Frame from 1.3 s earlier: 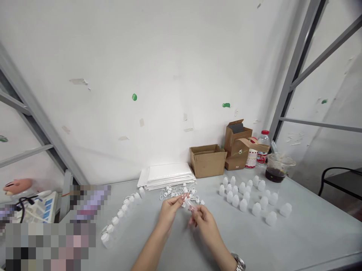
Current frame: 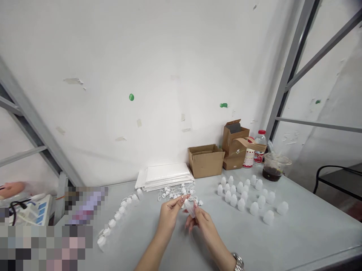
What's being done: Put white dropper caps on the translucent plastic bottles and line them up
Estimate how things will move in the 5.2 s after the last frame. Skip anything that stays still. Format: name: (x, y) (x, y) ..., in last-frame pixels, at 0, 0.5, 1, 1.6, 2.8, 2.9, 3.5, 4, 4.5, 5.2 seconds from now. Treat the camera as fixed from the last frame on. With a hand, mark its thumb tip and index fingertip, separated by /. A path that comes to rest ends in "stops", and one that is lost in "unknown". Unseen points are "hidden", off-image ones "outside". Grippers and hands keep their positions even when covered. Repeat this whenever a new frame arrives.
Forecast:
translucent plastic bottle: (191, 209) (192, 210) (194, 205) (195, 201) (196, 208) (196, 208) (193, 212) (193, 212) (193, 213) (190, 211)
left hand: (185, 197)/(188, 195) (187, 201)/(191, 200) (190, 202)/(192, 198) (179, 194)/(179, 187) (176, 194)/(178, 185) (175, 193)/(177, 185) (176, 194)/(177, 185) (178, 194)/(179, 186) (180, 195)/(179, 186) (182, 197)/(184, 189)
right hand: (193, 204)/(187, 216) (196, 201)/(194, 224) (199, 199)/(193, 216) (199, 202)/(196, 216) (194, 209)/(193, 217) (195, 208)/(193, 217) (190, 212)/(191, 220) (189, 212)/(192, 224) (189, 211)/(191, 222) (191, 210)/(191, 220)

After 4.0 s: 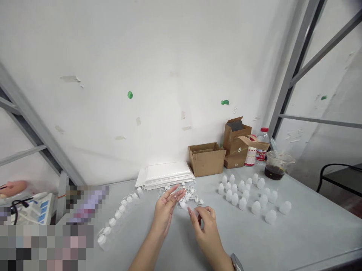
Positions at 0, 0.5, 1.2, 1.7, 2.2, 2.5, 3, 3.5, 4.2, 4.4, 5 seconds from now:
translucent plastic bottle: (193, 212) (193, 213) (190, 210) (187, 207) outside (90, 269) (97, 262) (97, 260) stops
white dropper cap: (183, 204) (183, 205) (185, 204) (183, 200) outside (91, 259) (97, 253) stops
left hand: (178, 193)/(178, 185) (180, 194)/(179, 185) (182, 196)/(184, 188) (188, 201)/(190, 197) outside (98, 259)/(96, 255) (101, 257)/(102, 251) (103, 255)/(105, 249) (105, 251)/(104, 247) (107, 251)/(103, 247) (105, 248)/(84, 248)
right hand: (189, 211)/(192, 223) (189, 211)/(191, 221) (191, 209)/(191, 219) (194, 205)/(188, 220) (190, 212)/(184, 215) (189, 211)/(185, 213) (187, 212)/(184, 215) stops

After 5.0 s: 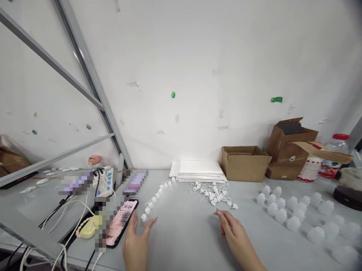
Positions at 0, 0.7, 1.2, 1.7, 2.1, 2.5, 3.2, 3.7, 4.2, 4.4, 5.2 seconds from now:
translucent plastic bottle: (261, 199) (261, 199) (270, 204) (228, 219) (226, 218) (232, 213) (227, 214) (224, 215) (224, 218) stops
white dropper cap: hidden hidden hidden (200, 194) (200, 193) (221, 202) (223, 212) (221, 211) (218, 202) (219, 200) (223, 208)
left hand: (149, 217)/(135, 212) (215, 213)/(212, 205) (212, 203)/(206, 192) (203, 195)/(201, 192) (205, 194)/(204, 196) (221, 206)/(217, 211) (226, 215)/(219, 218) (227, 216)/(218, 216) (220, 200)/(221, 206) (222, 204)/(223, 197) (226, 210)/(228, 201)
right hand: (219, 213)/(213, 215) (275, 211)/(274, 211) (271, 202)/(271, 206) (228, 221)/(226, 220) (227, 222)/(223, 218) (233, 216)/(229, 209) (230, 218)/(227, 210) (228, 220)/(223, 212) (224, 221)/(221, 220) (224, 219)/(220, 219) (226, 221)/(224, 218)

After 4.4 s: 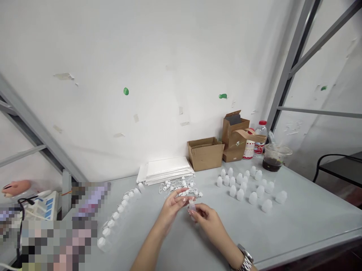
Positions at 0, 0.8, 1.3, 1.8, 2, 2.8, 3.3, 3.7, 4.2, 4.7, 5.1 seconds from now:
white dropper cap: (184, 194) (188, 201) (188, 200) (189, 202) (189, 202) (188, 200) (189, 198) stops
left hand: (187, 198)/(189, 189) (190, 202)/(193, 193) (189, 199)/(194, 198) (191, 201)/(195, 200) (190, 201)/(197, 200) (189, 198)/(193, 195) (188, 196)/(195, 193) (191, 198)/(195, 196) (188, 196)/(195, 192) (193, 198)/(197, 195) (193, 198)/(198, 197)
right hand: (190, 210)/(188, 211) (192, 211)/(191, 209) (189, 211)/(188, 215) (192, 208)/(191, 212) (195, 204)/(190, 218) (192, 208)/(191, 207) (195, 203)/(193, 216) (193, 206)/(191, 207) (194, 203)/(190, 211) (196, 202)/(195, 214) (197, 202)/(193, 212)

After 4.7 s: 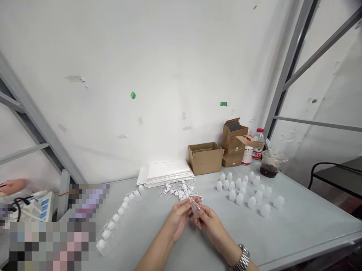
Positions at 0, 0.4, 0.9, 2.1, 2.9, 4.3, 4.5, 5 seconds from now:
right hand: (196, 205)/(196, 218) (198, 206)/(194, 215) (194, 209)/(191, 216) (195, 211)/(190, 205) (198, 209)/(195, 224) (196, 207)/(194, 218) stops

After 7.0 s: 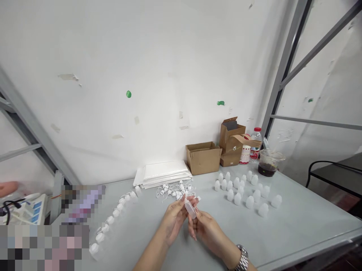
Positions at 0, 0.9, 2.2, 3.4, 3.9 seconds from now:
left hand: (185, 196)/(194, 198) (187, 197)/(195, 199) (189, 201)/(194, 198) stops

